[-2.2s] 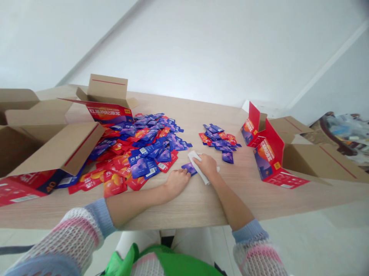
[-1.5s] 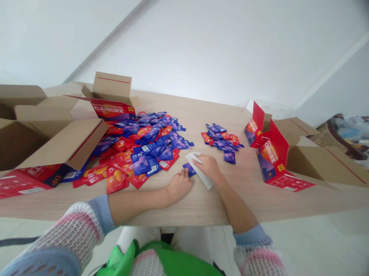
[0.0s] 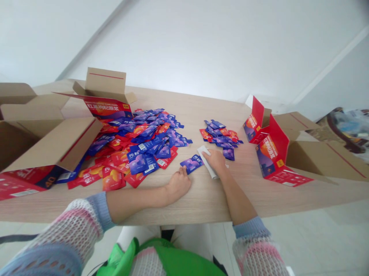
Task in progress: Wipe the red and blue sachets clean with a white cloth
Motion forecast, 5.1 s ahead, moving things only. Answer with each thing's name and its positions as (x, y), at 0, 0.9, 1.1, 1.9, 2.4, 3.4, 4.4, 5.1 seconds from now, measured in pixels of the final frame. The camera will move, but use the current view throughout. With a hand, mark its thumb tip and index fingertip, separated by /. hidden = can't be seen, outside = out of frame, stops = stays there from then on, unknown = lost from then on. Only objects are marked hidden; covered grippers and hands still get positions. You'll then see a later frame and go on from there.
white cloth: (207, 162) (200, 165) (209, 161) (198, 165) (211, 160) (209, 160) (213, 161) (193, 169)
blue sachet: (192, 163) (189, 165) (193, 163) (188, 165) (192, 163) (192, 162) (198, 161) (184, 165)
left hand: (183, 179)/(186, 172) (185, 180)/(186, 174) (185, 180)/(187, 174) (186, 180)/(186, 174) (185, 180)/(186, 173) (185, 179)/(188, 173) (192, 170)/(191, 155) (184, 157)/(187, 159)
right hand: (204, 152)/(206, 153) (195, 156)/(197, 156) (205, 152)/(208, 151) (192, 156)/(194, 156) (206, 149)/(209, 149) (207, 148)/(209, 150) (209, 149)/(211, 150) (188, 161)/(187, 151)

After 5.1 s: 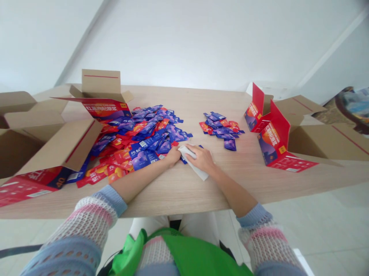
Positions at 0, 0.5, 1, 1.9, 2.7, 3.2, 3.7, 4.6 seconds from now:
white cloth: (193, 162) (192, 158) (212, 149) (210, 153) (197, 166) (205, 172) (215, 150) (211, 151)
blue sachet: (184, 159) (185, 157) (191, 152) (192, 155) (190, 153) (193, 153) (193, 155) (193, 157)
right hand: (188, 154)/(186, 145) (186, 150)/(188, 146) (209, 140)/(214, 136) (207, 143)/(213, 140) (187, 161)/(190, 161) (194, 169)/(198, 171) (210, 140)/(213, 143) (207, 141)/(210, 143)

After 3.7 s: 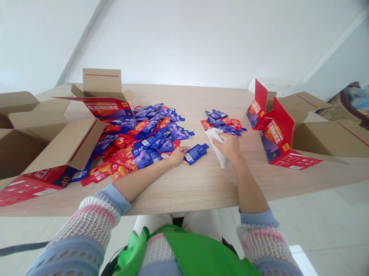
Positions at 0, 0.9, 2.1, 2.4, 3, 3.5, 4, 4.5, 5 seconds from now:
white cloth: (217, 148) (214, 149) (208, 154) (207, 153) (204, 157) (208, 152) (205, 158) (215, 150) (198, 161)
blue sachet: (195, 153) (195, 155) (194, 158) (194, 158) (192, 157) (195, 156) (194, 157) (196, 155) (189, 160)
left hand: (191, 152)/(194, 151) (189, 153)/(195, 153) (190, 154)/(192, 155) (191, 153)/(192, 155) (190, 152)/(189, 148) (189, 152)/(191, 150) (189, 152)/(191, 149) (189, 152)/(191, 149) (186, 152)/(187, 147)
right hand: (213, 138)/(215, 141) (209, 139)/(212, 141) (202, 144)/(206, 145) (204, 140)/(206, 143) (199, 146)/(203, 146) (204, 140)/(206, 141) (198, 147)/(204, 148) (212, 138)/(215, 139) (189, 155)/(193, 155)

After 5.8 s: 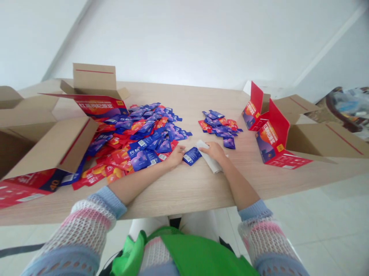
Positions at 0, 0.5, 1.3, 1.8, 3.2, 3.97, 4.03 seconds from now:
white cloth: (209, 156) (197, 166) (205, 158) (198, 163) (205, 159) (201, 167) (201, 165)
blue sachet: (192, 156) (188, 156) (190, 156) (187, 159) (189, 156) (184, 144) (185, 141)
left hand: (185, 152)/(185, 148) (184, 153)/(182, 147) (185, 151)/(186, 147) (187, 155)/(192, 153) (182, 152)/(183, 149) stops
right hand: (199, 149)/(203, 150) (186, 159)/(190, 160) (195, 149)/(198, 150) (188, 155)/(192, 155) (196, 148)/(199, 150) (190, 160)/(195, 161) (190, 160)/(195, 161)

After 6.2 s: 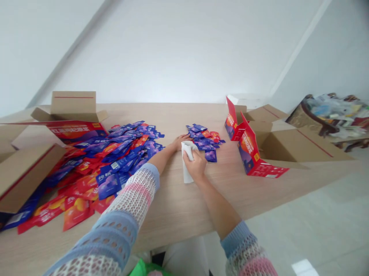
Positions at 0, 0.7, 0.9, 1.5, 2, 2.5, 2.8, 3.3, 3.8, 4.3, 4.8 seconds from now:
white cloth: (187, 161) (201, 155) (200, 157) (197, 159) (190, 167) (175, 192) (180, 177) (179, 190) (193, 187) (189, 171) (187, 193)
red sachet: hidden (183, 156) (180, 178) (177, 205) (166, 188) (159, 196) (165, 188) (165, 191) (169, 183) (169, 180) (170, 178)
left hand: (191, 139)/(190, 136) (179, 159)/(184, 156) (175, 180)/(179, 178) (175, 201)/(174, 184) (167, 189)/(172, 166) (159, 198)/(171, 165) (164, 198)/(165, 160) (167, 195)/(162, 159) (167, 196)/(174, 168) stops
right hand: (186, 153)/(187, 154) (202, 146)/(203, 150) (201, 148)/(202, 151) (196, 150)/(199, 153) (184, 157)/(188, 150) (161, 188)/(164, 178) (170, 170)/(178, 170) (166, 185)/(168, 181) (184, 182)/(189, 181) (182, 165)/(182, 164) (178, 193)/(180, 193)

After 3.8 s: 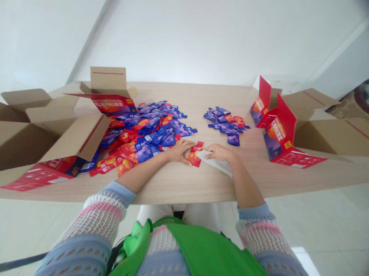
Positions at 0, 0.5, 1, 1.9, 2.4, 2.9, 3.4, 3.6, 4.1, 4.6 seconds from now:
white cloth: (213, 163) (211, 148) (209, 166) (202, 160) (215, 153) (205, 158) (217, 154) (208, 151) (199, 157) (216, 154)
right hand: (205, 157)/(209, 157) (205, 142)/(204, 142) (200, 166)/(202, 166) (193, 155)/(189, 150) (208, 146)/(207, 147) (197, 155)/(191, 156) (212, 145)/(205, 144) (203, 143)/(197, 138) (193, 160)/(191, 161) (208, 147)/(202, 148)

